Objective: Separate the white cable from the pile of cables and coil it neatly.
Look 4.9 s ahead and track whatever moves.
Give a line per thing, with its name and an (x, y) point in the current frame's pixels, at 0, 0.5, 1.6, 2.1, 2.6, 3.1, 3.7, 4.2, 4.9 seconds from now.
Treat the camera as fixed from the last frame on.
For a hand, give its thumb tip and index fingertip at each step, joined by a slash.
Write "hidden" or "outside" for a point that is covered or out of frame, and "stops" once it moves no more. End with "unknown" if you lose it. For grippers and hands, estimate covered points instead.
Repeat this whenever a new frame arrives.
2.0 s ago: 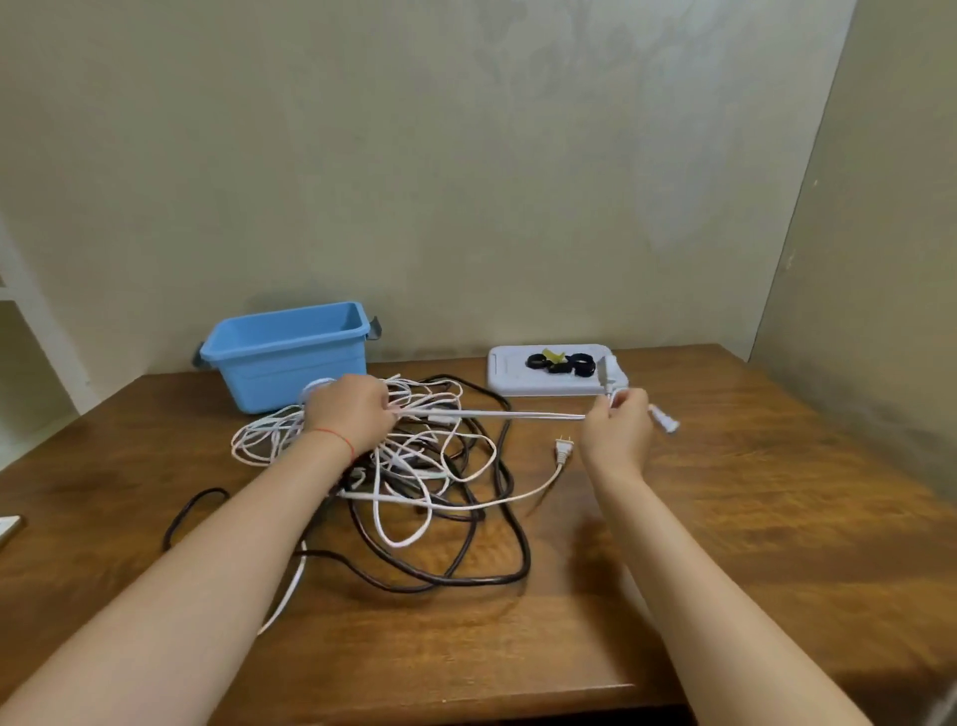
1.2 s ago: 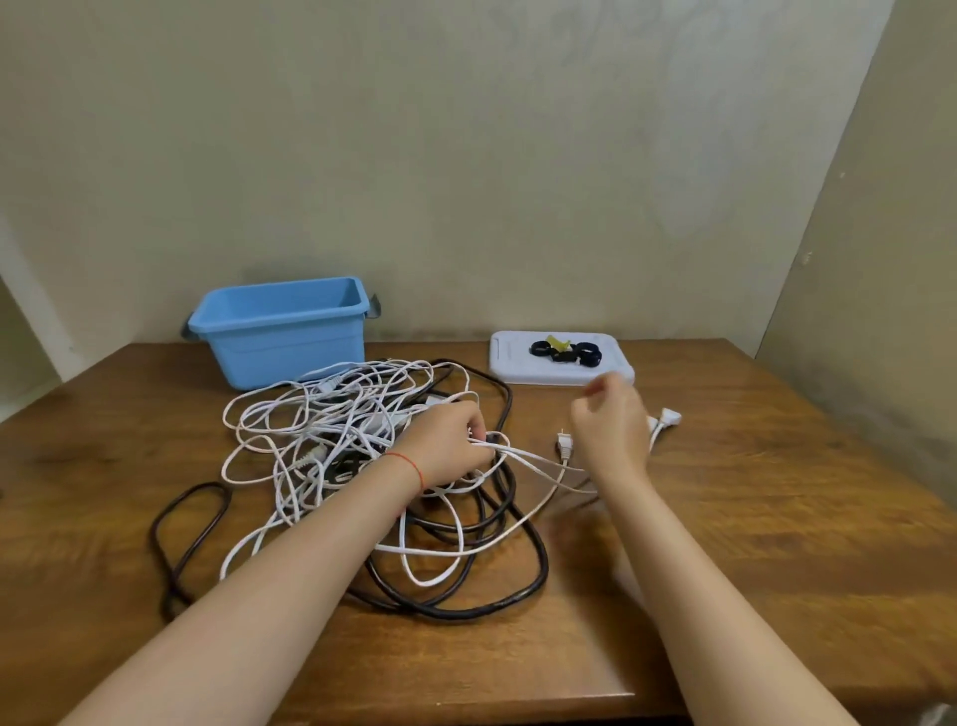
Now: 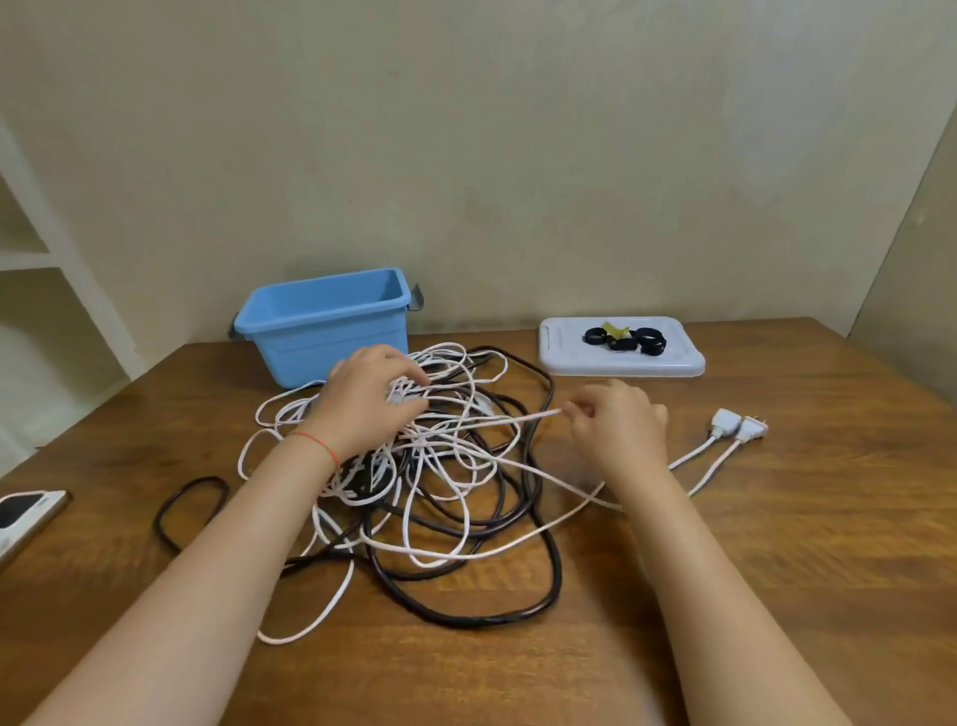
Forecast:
white power cable: (538, 415) (525, 439) (472, 397) (529, 381) (466, 385) (569, 404) (553, 417) (533, 455) (487, 323)
tangled pile of black and white cables: (411, 457) (389, 463) (389, 466) (391, 462) (389, 465) (382, 464) (374, 468) (393, 467) (409, 449)
left hand: (431, 403)/(430, 386) (401, 444)/(407, 410) (426, 449)/(420, 451) (410, 426)/(413, 433) (417, 442)/(410, 427) (370, 394)/(328, 350) (389, 444)/(391, 411) (364, 339)/(382, 369) (383, 278)/(402, 306)
right hand: (573, 397)/(565, 403) (424, 464)/(423, 450) (496, 378)/(487, 387) (475, 423)/(454, 396) (491, 394)/(476, 385) (508, 422)/(493, 395) (407, 381)/(401, 382) (521, 377)/(509, 389) (516, 314)/(519, 329)

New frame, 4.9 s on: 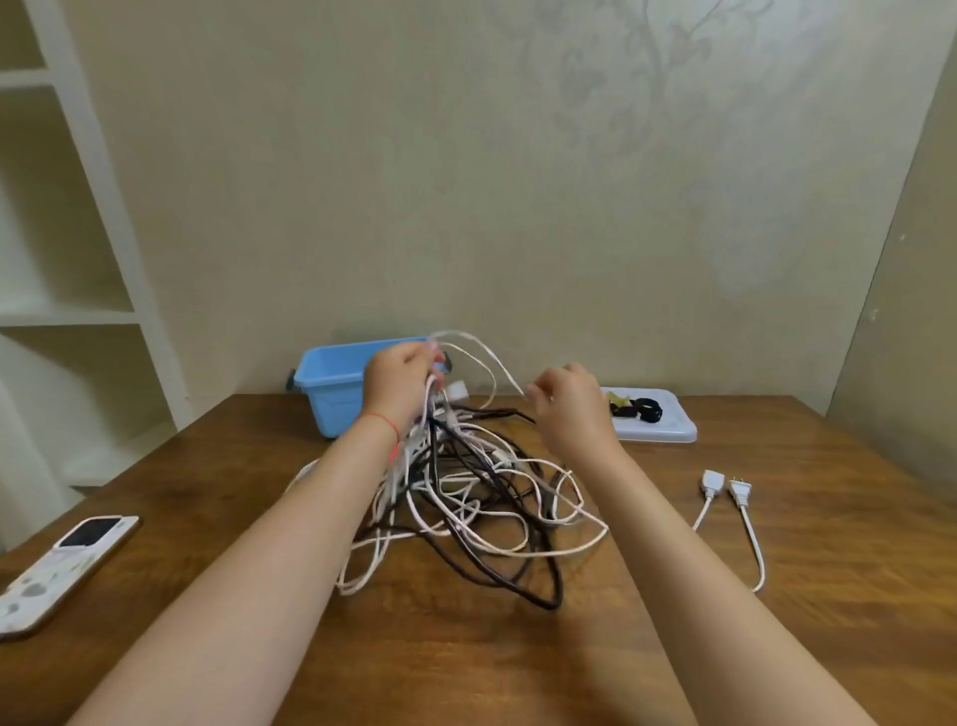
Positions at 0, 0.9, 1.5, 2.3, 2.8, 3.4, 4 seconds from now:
white power cable: (516, 386) (565, 475) (551, 473) (525, 416) (564, 462) (561, 482) (512, 370)
tangled pile of black and white cables: (449, 486) (412, 524) (399, 496) (400, 504) (395, 509) (390, 509) (386, 510)
left hand: (436, 348)/(450, 370) (417, 469)/(429, 458) (341, 440)/(365, 401) (422, 447)/(432, 441) (425, 448)/(429, 441) (363, 425)/(382, 422) (464, 428)/(478, 422)
right hand: (539, 380)/(540, 392) (453, 486)/(445, 491) (464, 403)/(462, 408) (580, 389)/(578, 398) (431, 470)/(426, 450) (402, 427)/(402, 432) (548, 359)/(536, 364)

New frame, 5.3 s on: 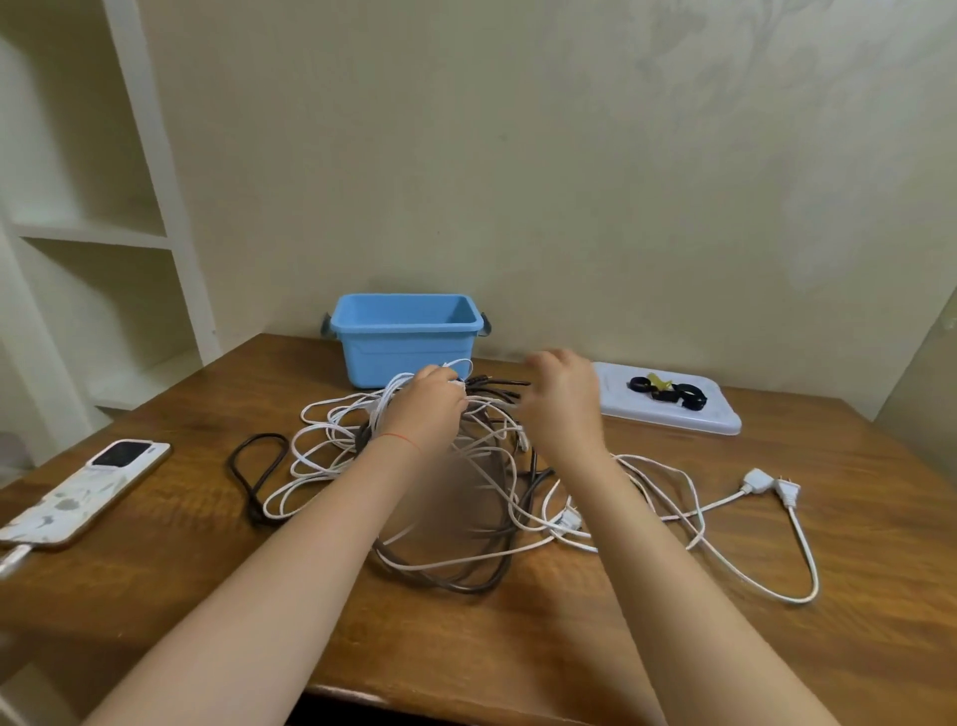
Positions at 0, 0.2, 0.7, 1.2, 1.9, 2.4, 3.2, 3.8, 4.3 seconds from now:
white power cable: (650, 479) (641, 497) (635, 493) (563, 325) (678, 497) (692, 513) (652, 525) (722, 522) (706, 512)
left hand: (460, 397)/(462, 405) (452, 404)/(457, 395) (395, 377)/(394, 387) (503, 392)/(513, 363) (544, 417)/(518, 426) (566, 419)/(560, 427) (555, 376)/(557, 399) (602, 426)/(587, 442) (573, 418)/(570, 435)
right hand: (542, 387)/(528, 364) (461, 425)/(451, 407) (445, 400)/(441, 407) (606, 332)/(590, 339) (543, 388)/(554, 430) (550, 372)/(542, 420) (592, 391)/(594, 429) (619, 392)/(623, 444) (573, 399)/(557, 429)

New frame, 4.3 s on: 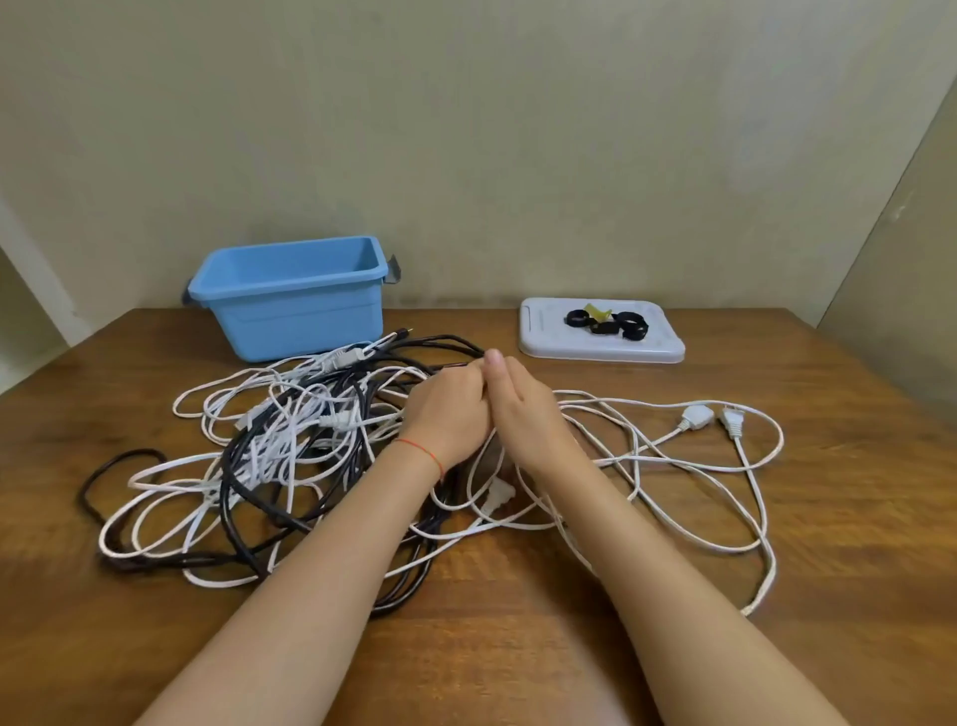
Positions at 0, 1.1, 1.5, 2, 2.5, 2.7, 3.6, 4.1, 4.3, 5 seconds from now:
white power cable: (643, 464) (627, 465) (601, 471) (604, 468) (604, 476) (602, 476) (600, 459) (620, 473) (616, 476) (613, 476)
tangled pile of black and white cables: (307, 457) (337, 465) (323, 469) (323, 465) (320, 472) (322, 473) (326, 452) (335, 466) (328, 469) (330, 478)
left hand: (491, 372)/(490, 393) (384, 416)/(359, 377) (314, 453)/(312, 405) (315, 417)/(318, 401) (310, 387)/(322, 393) (302, 380)/(308, 384) (249, 391)/(282, 366) (324, 418)/(336, 405) (294, 421)/(327, 410) (296, 405)/(325, 413)
right hand: (484, 352)/(472, 389) (404, 393)/(408, 416) (315, 416)/(318, 410) (336, 367)/(334, 369) (293, 407)/(302, 414) (294, 407)/(306, 430) (484, 254)/(479, 260) (362, 412)/(361, 408) (325, 432)/(327, 435) (400, 387)/(389, 374)

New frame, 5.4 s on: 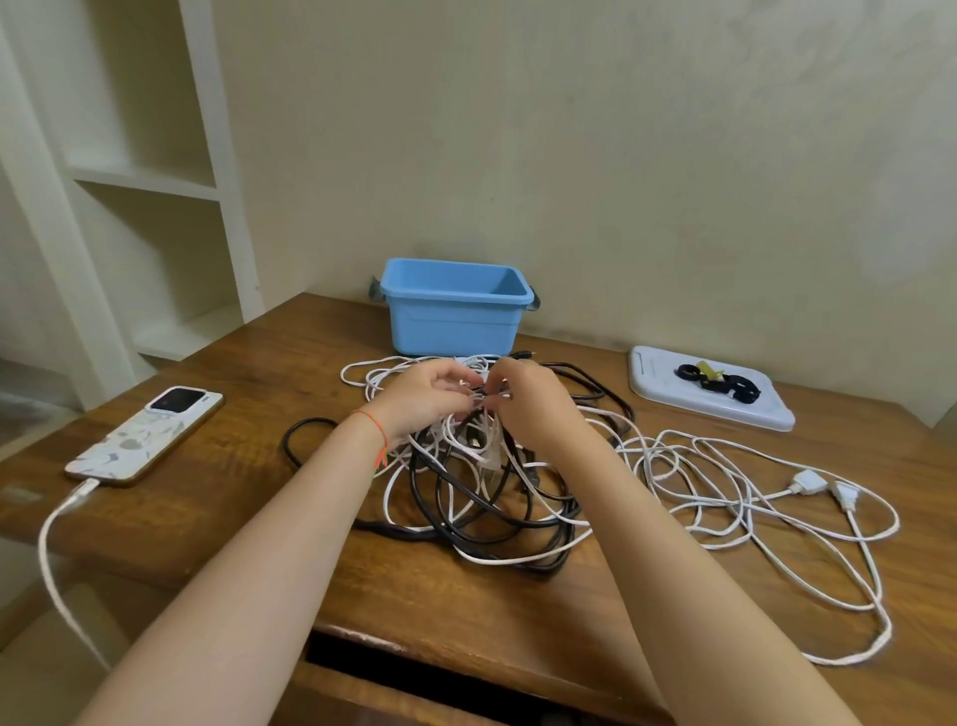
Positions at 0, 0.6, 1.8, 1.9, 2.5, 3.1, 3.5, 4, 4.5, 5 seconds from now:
white power cable: (733, 501) (751, 504) (754, 506) (752, 507) (759, 504) (756, 510) stops
tangled pile of black and white cables: (467, 457) (487, 457) (491, 457) (491, 456) (492, 457) (493, 458) (493, 460) (492, 460) stops
left hand: (471, 400)/(482, 384) (508, 378)/(513, 384) (519, 386)/(512, 360) (516, 392)/(513, 365) (525, 369)/(523, 361) (524, 398)/(531, 360) (510, 406)/(516, 372) (511, 394)/(511, 360) (488, 385)/(490, 360) (490, 402)/(490, 389)
right hand: (489, 393)/(490, 386) (566, 310)/(559, 313) (543, 390)/(547, 391) (549, 380)/(553, 378) (573, 399)/(552, 398) (529, 389)/(541, 406) (566, 386)/(558, 399) (555, 375)/(571, 372) (527, 418)/(529, 416) (523, 409)/(509, 414)

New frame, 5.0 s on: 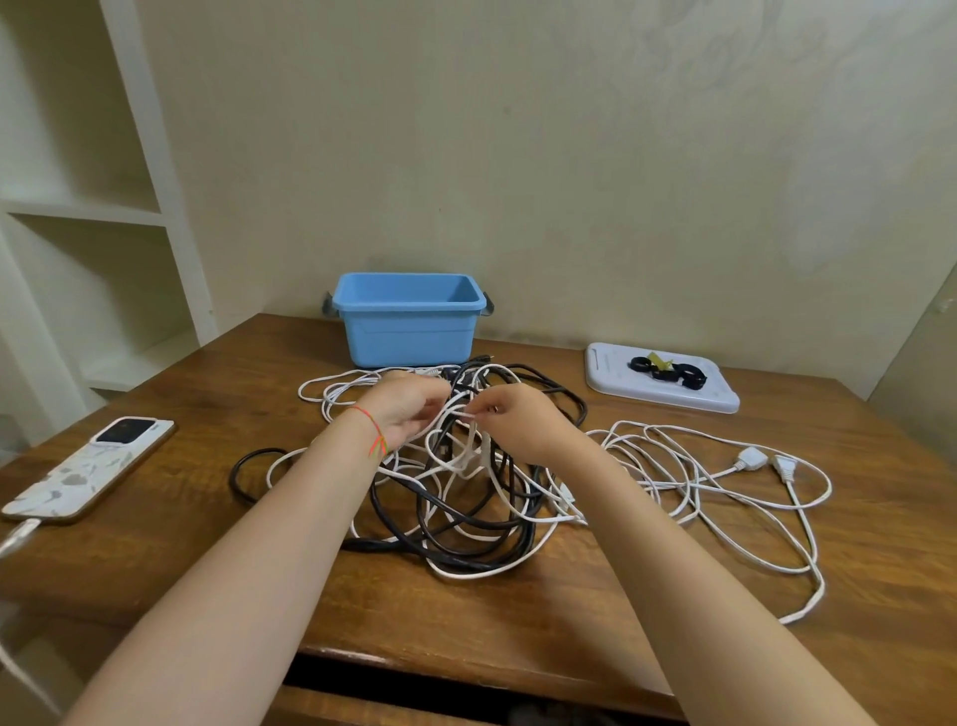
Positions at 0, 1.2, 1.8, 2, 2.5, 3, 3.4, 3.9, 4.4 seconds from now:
white power cable: (688, 486) (691, 482) (687, 480) (678, 481) (588, 469) (581, 473) (580, 475) (565, 479) (545, 472)
left hand: (443, 406)/(440, 393) (457, 342)/(458, 309) (435, 392)/(436, 392) (436, 387)/(437, 384) (436, 283)/(445, 286) (460, 328)/(454, 332) (479, 349)/(478, 372) (419, 259)/(427, 266) (402, 321)/(381, 308)
right hand: (473, 410)/(461, 416) (468, 400)/(463, 412) (484, 382)/(463, 347) (455, 383)/(438, 377) (490, 366)/(491, 366) (478, 340)/(478, 344) (483, 321)/(479, 321) (487, 386)/(485, 376) (461, 361)/(463, 374)

